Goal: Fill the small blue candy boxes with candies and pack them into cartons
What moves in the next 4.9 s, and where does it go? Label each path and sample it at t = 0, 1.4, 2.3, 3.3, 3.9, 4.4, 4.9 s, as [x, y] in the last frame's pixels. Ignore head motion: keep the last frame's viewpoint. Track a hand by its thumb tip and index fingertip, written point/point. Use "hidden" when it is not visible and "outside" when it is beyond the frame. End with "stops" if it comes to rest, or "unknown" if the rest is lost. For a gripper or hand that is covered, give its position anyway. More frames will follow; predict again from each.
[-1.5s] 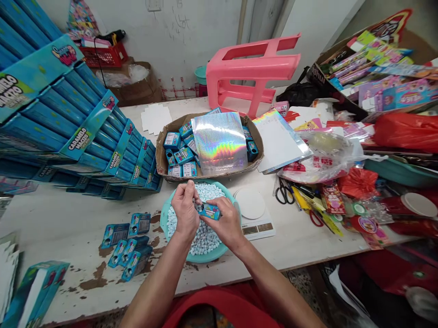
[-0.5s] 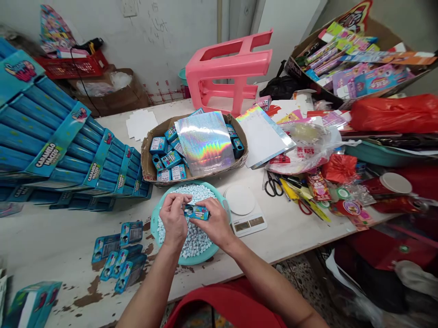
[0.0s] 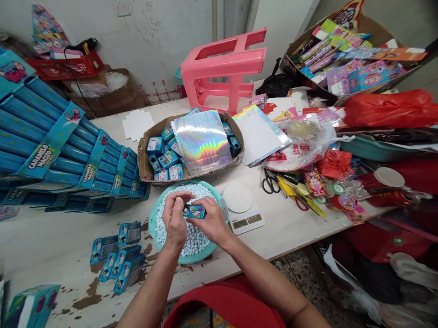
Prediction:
small blue candy box: [194, 211] [240, 194] [210, 214] [206, 217] [229, 200] [243, 188] [242, 197]
left hand: [180, 199]/[186, 195] [192, 201]/[188, 209] [173, 188]/[181, 201] [178, 193]/[186, 207] [174, 212]/[181, 223] [175, 212]/[177, 212] [180, 214]/[180, 214]
right hand: [188, 219]/[191, 205] [275, 205]/[275, 203] [207, 221]/[208, 207] [198, 227]/[199, 214] unknown

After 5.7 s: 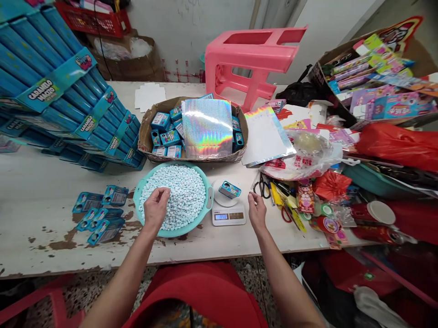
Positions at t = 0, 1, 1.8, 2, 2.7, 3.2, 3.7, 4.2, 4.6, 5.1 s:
small blue candy box: [230, 190] [200, 189] [229, 188] [234, 192] [232, 193] [232, 193] [200, 191] [203, 192] [231, 188] [230, 189]
handful of pale blue candies: hidden [182, 185] hidden hidden hidden hidden [185, 191] [176, 191] hidden hidden
left hand: [169, 191]/[169, 192] [178, 177]/[184, 177] [180, 179]/[181, 178] [177, 182]/[178, 181] [183, 185]/[182, 186] [188, 189]/[188, 189] [175, 178]/[185, 178] [177, 184]/[177, 183] [169, 187]/[170, 185] [171, 189]/[171, 188]
right hand: [252, 196]/[250, 193] [198, 194]/[197, 184] [228, 194]/[232, 185] [233, 197]/[239, 190] [263, 213]/[264, 210] [239, 202]/[245, 192] [200, 197]/[198, 187] [200, 198]/[203, 187] [230, 192]/[234, 186] [259, 200]/[255, 197]

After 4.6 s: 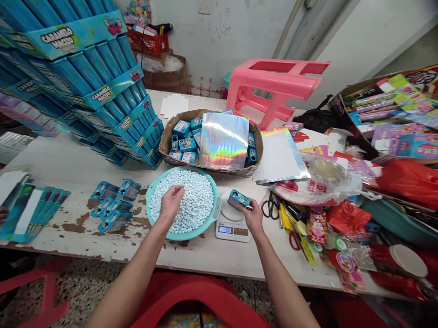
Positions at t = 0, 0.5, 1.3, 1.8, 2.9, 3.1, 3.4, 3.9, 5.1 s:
small blue candy box: [240, 200] [239, 202] [239, 201] [213, 196] [243, 203] [241, 202] [241, 202] [241, 202] [246, 210]
left hand: [184, 189]/[185, 187] [186, 191]/[185, 190] [199, 195]/[198, 195] [194, 185]/[201, 186] [194, 189]/[194, 186] [196, 189]/[196, 187] [191, 187]/[190, 185] [192, 189]/[190, 188] [199, 193]/[198, 189]
right hand: [240, 204]/[244, 200] [268, 219]/[264, 215] [242, 208]/[247, 200] [213, 201]/[212, 192] [246, 208]/[250, 202] [245, 208]/[248, 202] [249, 218]/[255, 208] [257, 226]/[260, 221] [246, 216]/[251, 208]

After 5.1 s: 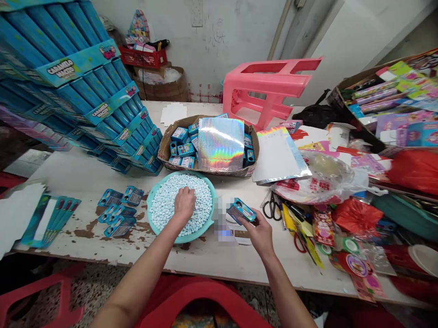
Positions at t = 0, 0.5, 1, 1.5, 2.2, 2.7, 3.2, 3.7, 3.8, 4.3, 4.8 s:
small blue candy box: [242, 211] [223, 213] [188, 224] [59, 216] [92, 202] [109, 195] [111, 193] hidden hidden hidden hidden
small blue candy box: [110, 198] [110, 198] [110, 198] [110, 198] [113, 198] [114, 198] [121, 192] hidden hidden hidden hidden
small blue candy box: [133, 195] [133, 195] [133, 195] [133, 195] [128, 196] [132, 197] [131, 194] [133, 193] [134, 192] [127, 190] [115, 196]
small blue candy box: [108, 213] [108, 213] [108, 213] [108, 213] [109, 211] [112, 211] [117, 209] stops
left hand: [195, 197]/[195, 192] [189, 199]/[193, 198] [176, 231]/[181, 214] [59, 220]/[50, 216] unknown
right hand: [241, 218]/[246, 209] [221, 221]/[225, 211] [187, 233]/[188, 219] [115, 248]/[124, 218] [112, 232]/[126, 197] [112, 231]/[126, 198] [108, 230]/[124, 199] [108, 229]/[119, 209] [110, 230]/[118, 209] [111, 232]/[118, 203] unknown

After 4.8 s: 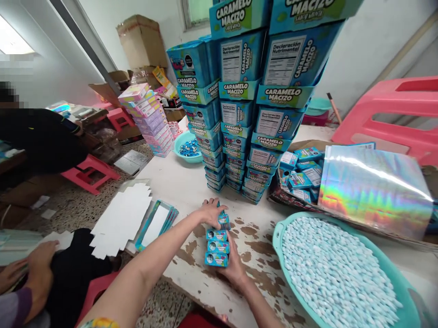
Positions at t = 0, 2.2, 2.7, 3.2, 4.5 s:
open blue display carton: hidden hidden [244, 319] [250, 279] [250, 279]
handful of blue caps: hidden [187, 140] hidden hidden [221, 262]
left hand: [222, 230]/[229, 207] [192, 144]/[190, 145] unknown

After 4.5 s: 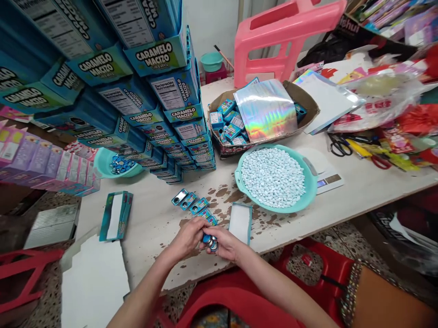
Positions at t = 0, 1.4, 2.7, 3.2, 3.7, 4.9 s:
handful of blue caps: [210, 241] [210, 225] [213, 225] [209, 225] [215, 227] [229, 231]
left hand: [203, 231]/[213, 229] [178, 201]/[177, 196] [184, 204]/[183, 196] [204, 220]/[206, 217] [191, 208]/[191, 205] [190, 222]/[190, 219]
right hand: [202, 227]/[200, 232] [208, 216]/[203, 212] [208, 214]/[205, 215] [204, 209]/[200, 213] [211, 222]/[209, 219] [225, 221]/[224, 221]

